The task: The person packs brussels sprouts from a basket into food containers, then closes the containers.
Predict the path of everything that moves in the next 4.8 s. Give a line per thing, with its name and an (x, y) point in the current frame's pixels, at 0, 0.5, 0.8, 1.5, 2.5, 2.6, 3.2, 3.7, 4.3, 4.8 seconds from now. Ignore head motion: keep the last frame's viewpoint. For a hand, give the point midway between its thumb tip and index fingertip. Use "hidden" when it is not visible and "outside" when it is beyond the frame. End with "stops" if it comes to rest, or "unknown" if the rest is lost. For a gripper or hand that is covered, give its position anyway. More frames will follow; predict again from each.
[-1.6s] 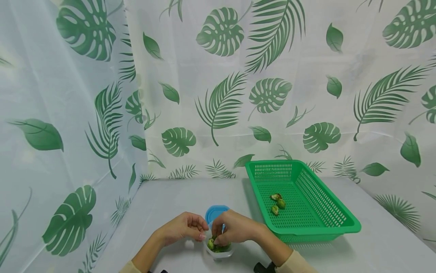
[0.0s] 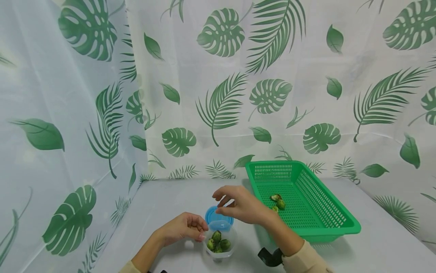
right hand: (221, 205) (224, 197) (227, 190) (241, 172) (257, 168) (258, 168) (264, 169) (267, 173) (268, 177) (270, 182)

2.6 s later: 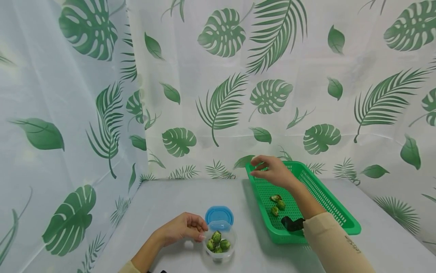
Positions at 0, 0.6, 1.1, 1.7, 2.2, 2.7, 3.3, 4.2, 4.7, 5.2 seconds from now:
right hand: (258, 169) (264, 170) (267, 173) (269, 178) (271, 182) (273, 187) (276, 193) (279, 198) (280, 200) (282, 200)

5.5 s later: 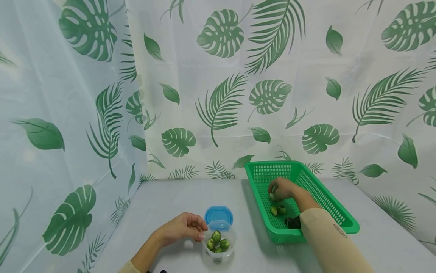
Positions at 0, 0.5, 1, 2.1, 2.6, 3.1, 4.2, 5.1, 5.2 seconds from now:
brussels sprout with brown marks: (272, 195) (269, 187) (269, 183) (265, 178) (263, 177) (261, 174) (257, 168) (236, 166) (235, 166)
right hand: (278, 195) (273, 185) (273, 180) (271, 174) (269, 174) (267, 172) (263, 166) (244, 164) (243, 164)

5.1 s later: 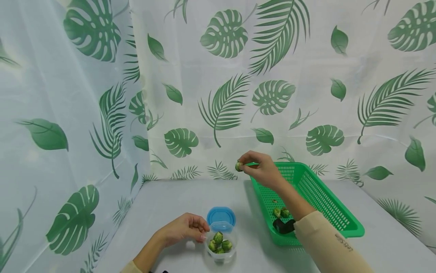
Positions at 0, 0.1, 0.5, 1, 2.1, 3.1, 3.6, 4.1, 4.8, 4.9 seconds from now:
brussels sprout with brown marks: (239, 167) (238, 167) (234, 168) (230, 174) (224, 197) (223, 208) (224, 216) (225, 223) (225, 230) (225, 231)
right hand: (247, 165) (246, 165) (242, 166) (238, 173) (232, 195) (232, 207) (231, 214) (230, 222) (232, 228) (232, 229)

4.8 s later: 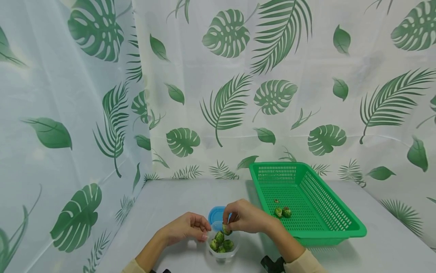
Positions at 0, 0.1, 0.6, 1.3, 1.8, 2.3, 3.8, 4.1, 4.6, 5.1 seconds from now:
right hand: (233, 227) (234, 228) (234, 232) (233, 234) (230, 235) (230, 235) (231, 223) (231, 218) (232, 206) (235, 198)

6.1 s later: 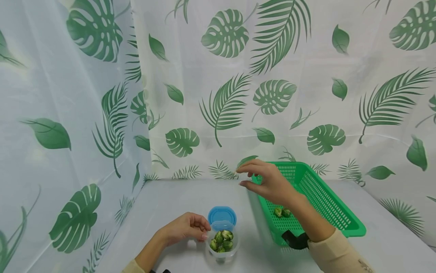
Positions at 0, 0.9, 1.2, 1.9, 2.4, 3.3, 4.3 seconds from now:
right hand: (246, 179) (262, 170) (265, 170) (270, 171) (274, 177) (276, 189) (281, 204)

